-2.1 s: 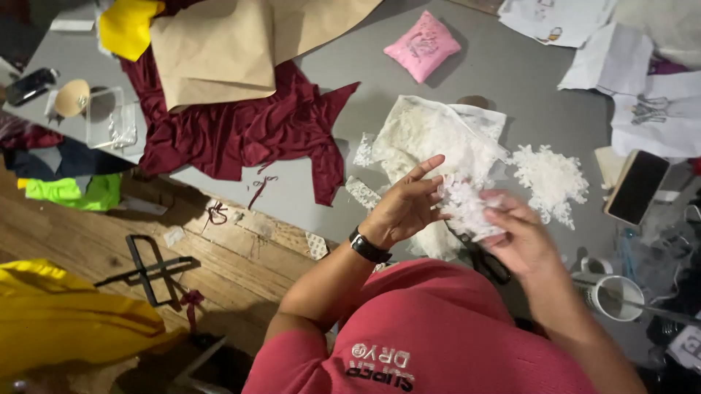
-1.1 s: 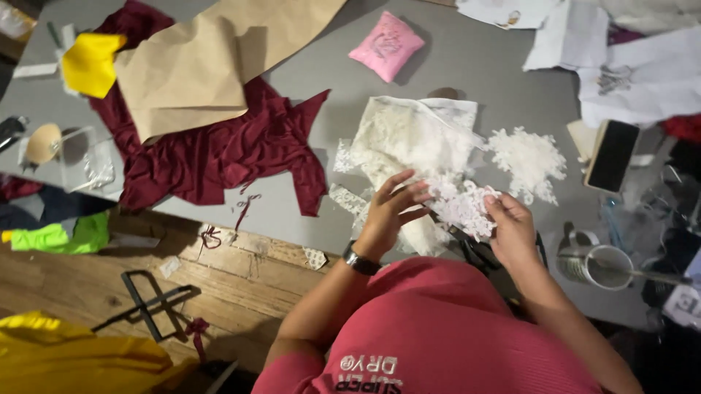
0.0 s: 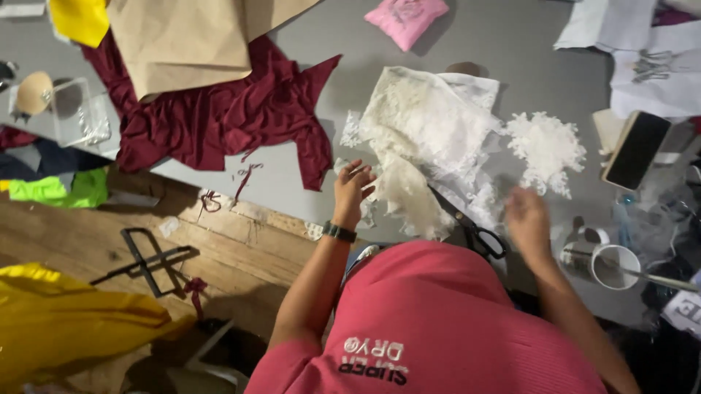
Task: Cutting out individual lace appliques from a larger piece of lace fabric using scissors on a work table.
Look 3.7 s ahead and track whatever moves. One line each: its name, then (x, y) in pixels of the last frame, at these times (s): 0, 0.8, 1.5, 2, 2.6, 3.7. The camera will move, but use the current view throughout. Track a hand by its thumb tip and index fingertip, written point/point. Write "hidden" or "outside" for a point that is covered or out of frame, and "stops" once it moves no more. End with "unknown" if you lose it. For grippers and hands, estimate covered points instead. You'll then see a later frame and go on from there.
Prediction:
sheer white lace fabric piece: (407, 197) (394, 210) (572, 355) (482, 256) (353, 173) (422, 231)
large black scissors: (463, 221) (460, 234) (582, 227) (578, 153) (611, 155) (611, 125)
left hand: (367, 171)/(359, 161) (386, 160)/(387, 147) (374, 145)/(431, 117) (400, 145)/(438, 163) (250, 129)/(256, 81) (321, 149)/(391, 143)
right hand: (511, 200)/(516, 193) (468, 257)/(479, 242) (547, 251)/(554, 248) (502, 205)/(519, 197) (532, 173)/(552, 166) (532, 147)/(559, 136)

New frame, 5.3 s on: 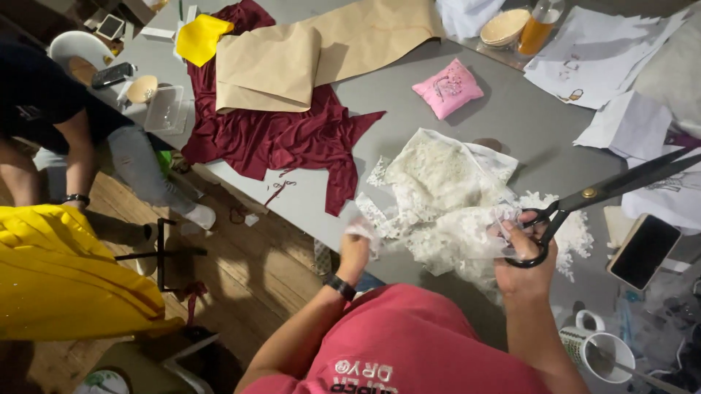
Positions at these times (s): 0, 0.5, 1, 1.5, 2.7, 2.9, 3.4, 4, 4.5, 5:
sheer white lace fabric piece: (451, 233) (439, 234) (456, 242) (412, 207) (377, 173) (387, 188) (398, 194) (396, 192) (399, 192) (402, 196)
large black scissors: (588, 194) (540, 181) (519, 211) (556, 215) (461, 258) (470, 262) (474, 260) (481, 271) (476, 258) (477, 257)
left hand: (371, 235)/(367, 229) (393, 195)/(434, 209) (453, 209)/(468, 219) (403, 197)/(414, 165) (386, 204)/(351, 120) (385, 210)/(382, 131) (404, 219)/(399, 146) (405, 218)/(394, 144) (412, 221)/(392, 144) (405, 224)/(396, 148)
right hand: (505, 220)/(519, 217) (469, 230)/(485, 221) (468, 263)/(480, 252) (504, 257)/(515, 254) (484, 304)/(466, 304) (486, 299)/(470, 301) (489, 318)/(481, 317) (494, 319)/(482, 318) (484, 316)/(481, 324) (491, 308)/(479, 313)

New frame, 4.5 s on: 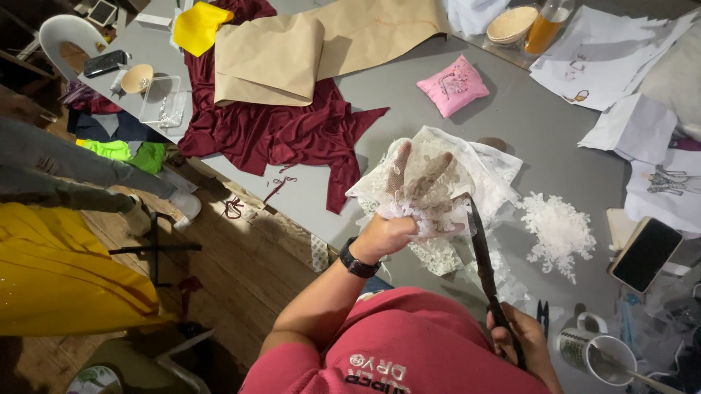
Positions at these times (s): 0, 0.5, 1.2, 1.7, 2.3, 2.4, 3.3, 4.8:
sheer white lace fabric piece: (414, 197) (417, 201) (416, 202) (415, 204) (410, 199) (409, 199) (411, 208) (419, 214)
large black scissors: (484, 263) (484, 261) (484, 257) (488, 258) (497, 270) (497, 270) (475, 250) (477, 249)
left hand: (428, 227)/(407, 146) (422, 231)/(412, 151) (426, 234)/(415, 155) (423, 233)/(421, 154) (415, 231)/(422, 154) (413, 232)/(422, 153) (431, 236)/(403, 165) (439, 241)/(452, 191)
right hand: (493, 322)/(488, 329) (498, 313)/(485, 317) (498, 306)/(491, 313) (504, 321)/(500, 320) (520, 324)/(518, 314) (518, 326)/(521, 318) (486, 313)/(481, 313) (480, 312)/(473, 311)

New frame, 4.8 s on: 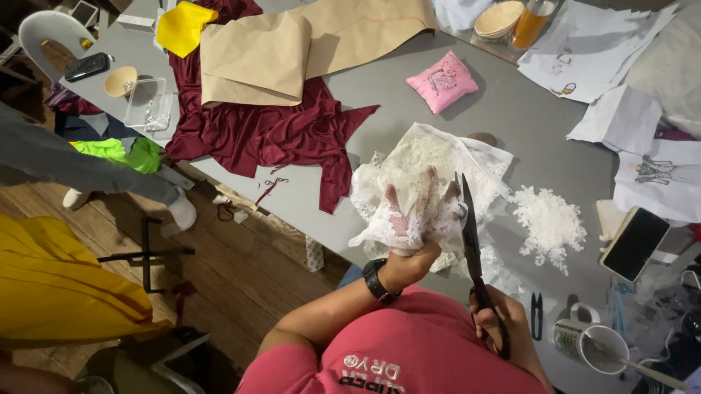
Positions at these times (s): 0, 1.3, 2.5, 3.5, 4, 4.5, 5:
sheer white lace fabric piece: (414, 213) (406, 206) (405, 202) (406, 206) (417, 216) (408, 225) (406, 215)
large black scissors: (472, 246) (474, 247) (472, 248) (466, 249) (468, 243) (449, 251) (456, 251)
left hand: (434, 240)/(446, 189) (415, 235)/(409, 236) (439, 211)/(439, 214) (438, 218)/(423, 171) (415, 197)/(412, 216) (408, 207)/(418, 210) (415, 216)/(421, 219)
right hand: (477, 310)/(470, 308) (480, 310)/(480, 317) (476, 312)/(477, 312) (478, 315)/(477, 313) (479, 311)/(475, 307) (471, 289)/(472, 316) (477, 290)/(488, 328)

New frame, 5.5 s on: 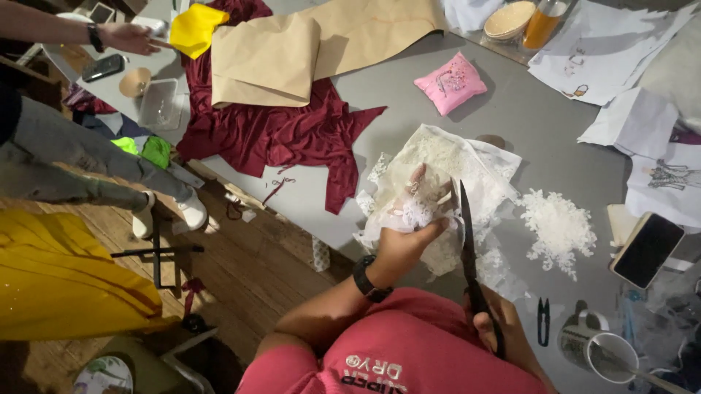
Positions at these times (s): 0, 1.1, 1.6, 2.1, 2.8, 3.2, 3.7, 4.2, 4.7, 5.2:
sheer white lace fabric piece: (414, 202) (409, 203) (411, 205) (412, 204) (402, 202) (404, 202) (405, 202) (410, 202) (427, 200) (438, 203)
large black scissors: (469, 250) (469, 248) (471, 247) (474, 250) (466, 250) (465, 254) (465, 253) (471, 257) (491, 260) (504, 266)
left hand: (446, 220)/(422, 168) (437, 222)/(414, 172) (440, 225)/(416, 170) (440, 225)/(413, 168) (430, 223)/(407, 168) (430, 225)/(408, 167) (428, 226)/(410, 167) (437, 229)/(427, 166) (434, 237)/(460, 167) (436, 243)/(473, 173)
right hand: (472, 309)/(472, 311) (474, 317)/(467, 303) (477, 316)/(470, 307) (478, 317)/(473, 308) (476, 316)/(469, 307) (473, 323)/(467, 315) (477, 319)/(470, 314) (482, 323)/(477, 316) (512, 331)/(503, 319) (534, 326)/(526, 327)

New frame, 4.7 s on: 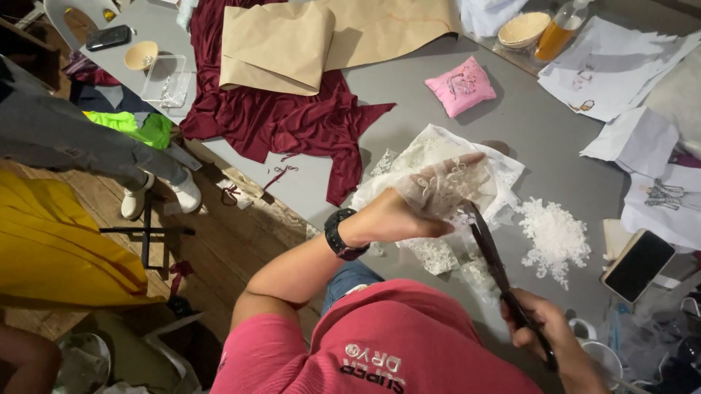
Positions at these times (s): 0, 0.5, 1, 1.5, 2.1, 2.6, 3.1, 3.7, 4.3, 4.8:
sheer white lace fabric piece: (444, 190) (454, 194) (458, 192) (465, 191) (473, 194) (482, 202) (475, 182) (475, 190) (479, 195) (483, 198)
large black scissors: (493, 259) (505, 267) (512, 267) (518, 269) (516, 271) (524, 281) (513, 255) (510, 266) (502, 259) (500, 259)
left hand: (447, 227)/(480, 160) (448, 234)/(493, 166) (458, 234)/(499, 165) (450, 232)/(502, 169) (455, 235)/(497, 175) (452, 245)/(504, 187) (491, 204)/(505, 178) (496, 215)/(506, 152) (496, 214)/(510, 181) (503, 218)/(505, 155)
right hand: (508, 330)/(500, 319) (531, 326)/(523, 328) (538, 328)/(540, 332) (543, 328)/(543, 336) (542, 328)/(544, 338) (551, 341)/(565, 345) (526, 324)/(521, 319) (507, 324)/(506, 315) (521, 323)/(491, 306) (507, 308)/(489, 307)

